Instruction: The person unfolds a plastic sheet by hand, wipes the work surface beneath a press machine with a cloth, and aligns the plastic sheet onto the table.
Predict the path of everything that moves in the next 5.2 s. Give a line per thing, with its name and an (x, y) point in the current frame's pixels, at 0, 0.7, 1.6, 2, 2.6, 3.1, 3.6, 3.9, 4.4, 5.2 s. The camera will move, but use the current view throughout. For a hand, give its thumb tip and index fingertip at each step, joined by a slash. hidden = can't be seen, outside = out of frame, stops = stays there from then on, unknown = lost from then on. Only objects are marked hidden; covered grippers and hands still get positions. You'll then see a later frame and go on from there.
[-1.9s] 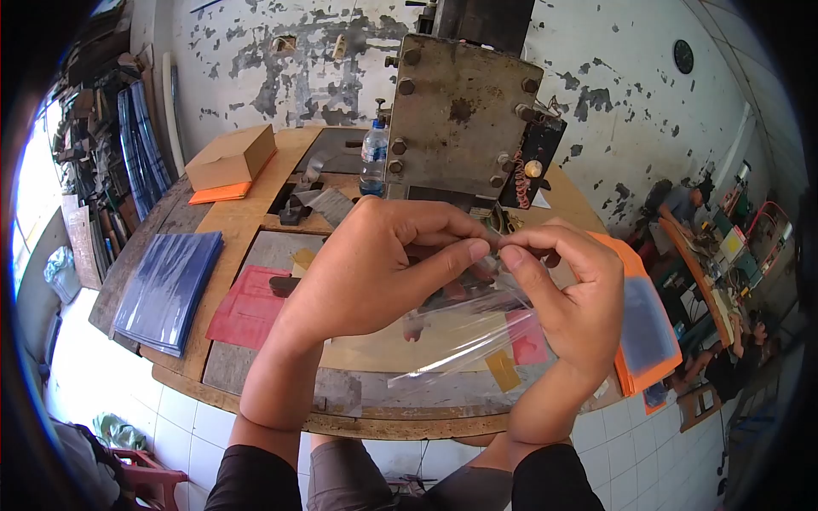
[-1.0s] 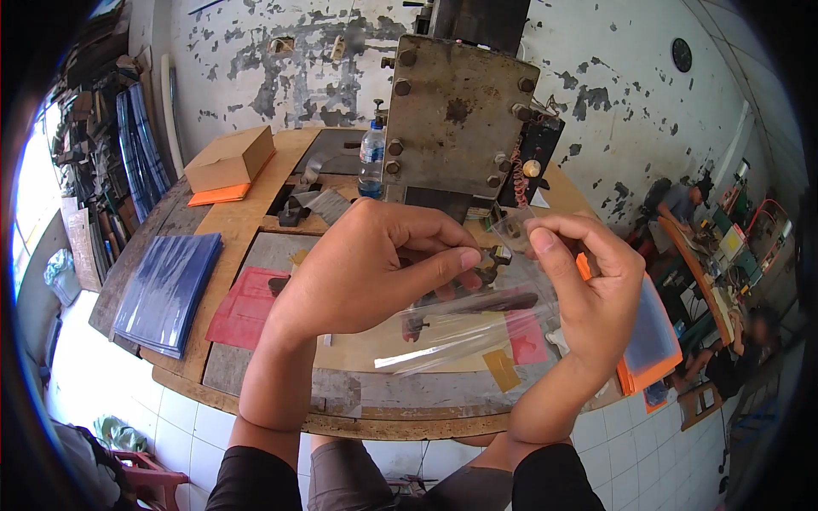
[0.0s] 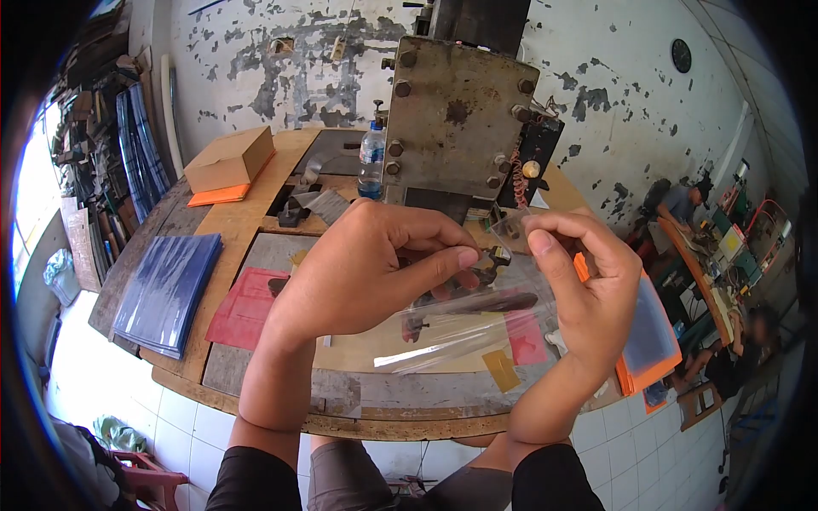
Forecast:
clear plastic sheet: (458, 307) (453, 306) (451, 311) (458, 292) (461, 292) (460, 281) (468, 272) (455, 261) (469, 268) (472, 266)
left hand: (466, 256)/(465, 256) (455, 264)/(458, 256) (460, 273)/(461, 259) (461, 242)/(458, 237) (461, 241)/(461, 234) (449, 220)/(451, 217) (436, 219)/(436, 216) (422, 183)/(417, 196) (418, 193)/(407, 216) (426, 195)/(410, 213)
right hand: (530, 235)/(532, 226) (527, 241)/(532, 229) (530, 247)/(542, 233) (534, 237)/(543, 195) (537, 233)/(544, 205) (537, 234)/(548, 192) (533, 231)/(556, 174) (525, 235)/(549, 169) (545, 216)/(574, 160) (549, 205)/(576, 163)

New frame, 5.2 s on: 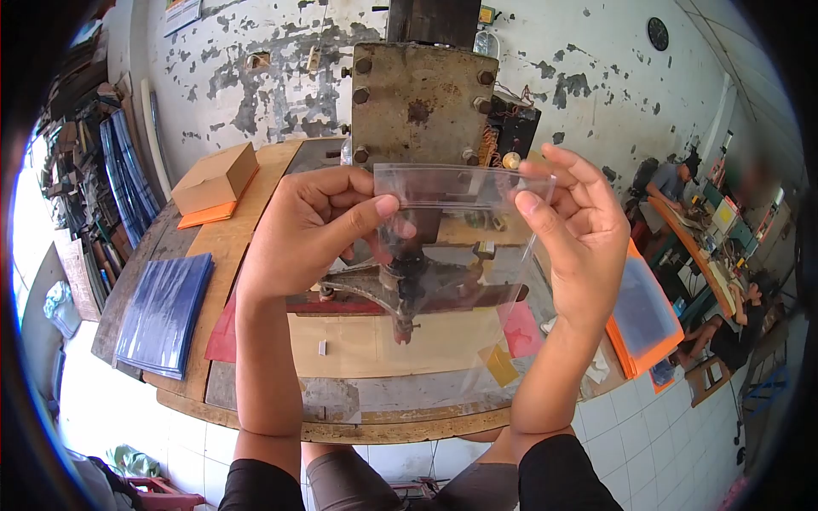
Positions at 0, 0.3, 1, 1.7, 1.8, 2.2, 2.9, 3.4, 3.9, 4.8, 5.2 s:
clear plastic sheet: (445, 263) (439, 261) (437, 231) (420, 219) (419, 218) (412, 225) (400, 224) (420, 234) (467, 230) (629, 299) (661, 295)
left hand: (392, 197)/(379, 216) (434, 228)/(407, 229) (326, 154)/(319, 160) (284, 141)/(296, 152) (278, 143)/(290, 154) (263, 156)/(269, 168) (245, 159)/(254, 163) (484, 444)/(476, 432) (489, 502)/(477, 492) outside outside
right hand: (519, 195)/(543, 148) (443, 281)/(504, 168) (606, 189)/(604, 166) (591, 175)/(576, 184) (586, 173)/(572, 183) (565, 168)/(553, 185) (584, 175)/(571, 183) (590, 174)/(576, 180) (638, 187)/(624, 183) (718, 259)/(713, 248) (689, 304)/(686, 304)

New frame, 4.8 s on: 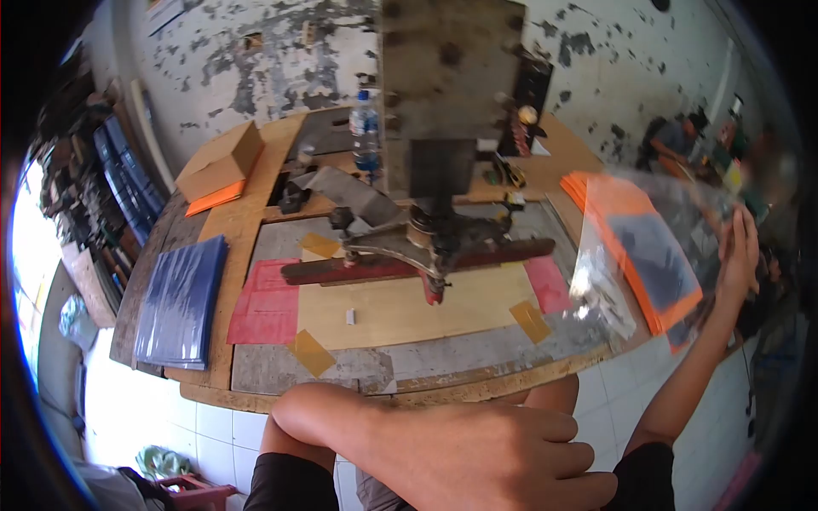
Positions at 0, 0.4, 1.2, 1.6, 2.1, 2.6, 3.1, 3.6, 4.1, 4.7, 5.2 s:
clear plastic sheet: (654, 253) (679, 252) hidden hidden hidden hidden hidden hidden hidden hidden hidden
left hand: outside/(558, 510) (583, 496)/(570, 484) (387, 427)/(384, 423) (206, 402)/(192, 390) (198, 359)/(196, 345) (189, 345)/(194, 342) (199, 360)/(197, 343) (194, 357)/(195, 340) (194, 357)/(194, 340) (196, 355)/(195, 339) (189, 342)/(193, 338)
right hand: (738, 215)/(733, 205) (706, 263)/(704, 263) (656, 264)/(663, 254) (645, 269)/(653, 259) (651, 258)/(657, 251) (480, 400)/(473, 365) (436, 399)/(431, 376) stops

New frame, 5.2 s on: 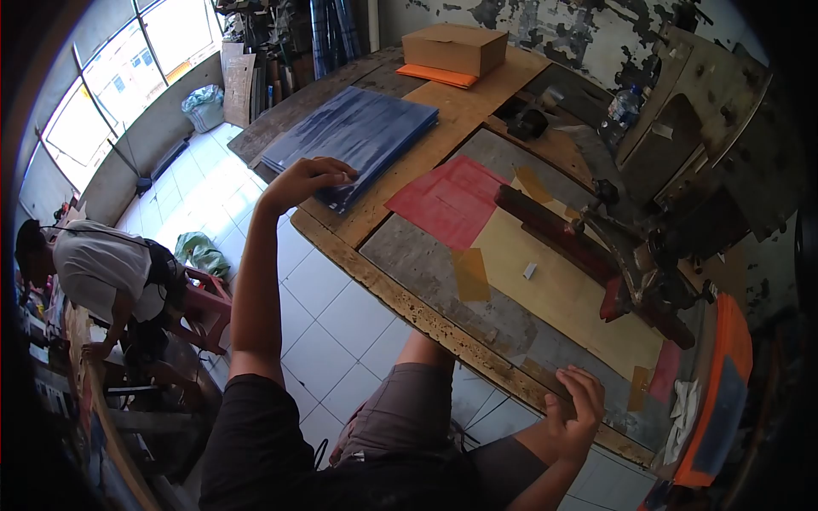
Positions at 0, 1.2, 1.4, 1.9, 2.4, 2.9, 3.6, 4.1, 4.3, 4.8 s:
left hand: (343, 179)/(350, 178) (334, 157)/(344, 162) (335, 157)/(346, 159) (334, 162)/(343, 162) (331, 160)/(342, 161) (333, 167)/(339, 171) (336, 166)/(338, 157) (334, 160)/(335, 151) (334, 160)/(341, 157) (337, 171)/(342, 167)
right hand: (547, 396)/(560, 377) (344, 167)/(346, 154) (344, 166)/(345, 152) (347, 166)/(346, 158) (352, 165)/(348, 158) (348, 171)/(349, 165) (345, 175)/(348, 168) (345, 173)/(351, 157) (345, 171)/(349, 157) (346, 166)/(347, 160)

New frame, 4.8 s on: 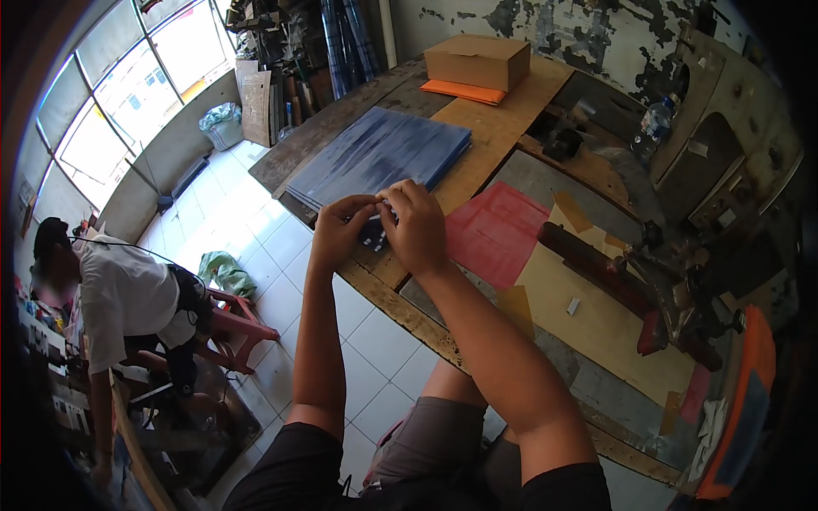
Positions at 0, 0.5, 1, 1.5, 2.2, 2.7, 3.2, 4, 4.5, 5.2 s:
left hand: (370, 207)/(374, 201) (371, 208)/(375, 202) (371, 207)/(375, 202) (371, 209)/(375, 203) (372, 209)/(375, 204) (372, 209)/(376, 204) (371, 210)/(375, 204) (355, 197)/(359, 186) (280, 185)/(278, 197) (279, 183)/(280, 196)

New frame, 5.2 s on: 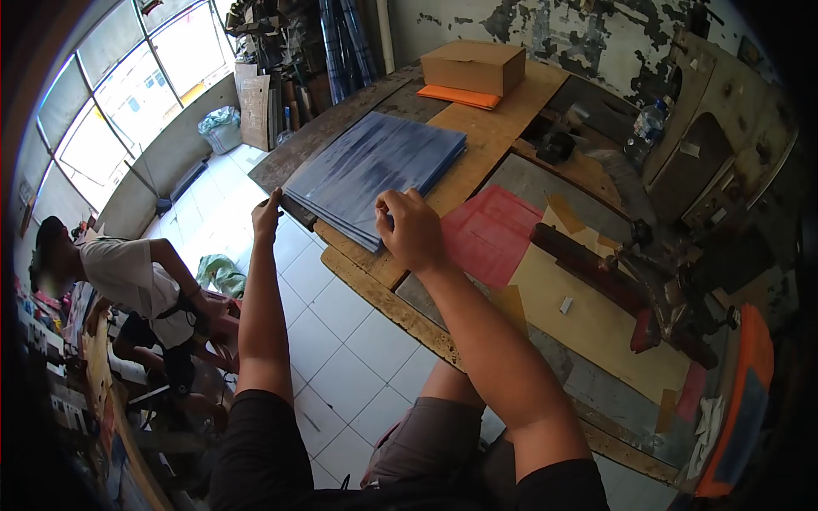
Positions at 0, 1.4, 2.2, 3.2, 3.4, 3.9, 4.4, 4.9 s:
left hand: (279, 187)/(279, 199) (297, 171)/(246, 175) (363, 196)/(374, 196) (366, 200)/(375, 194) (366, 203)/(372, 202) stops

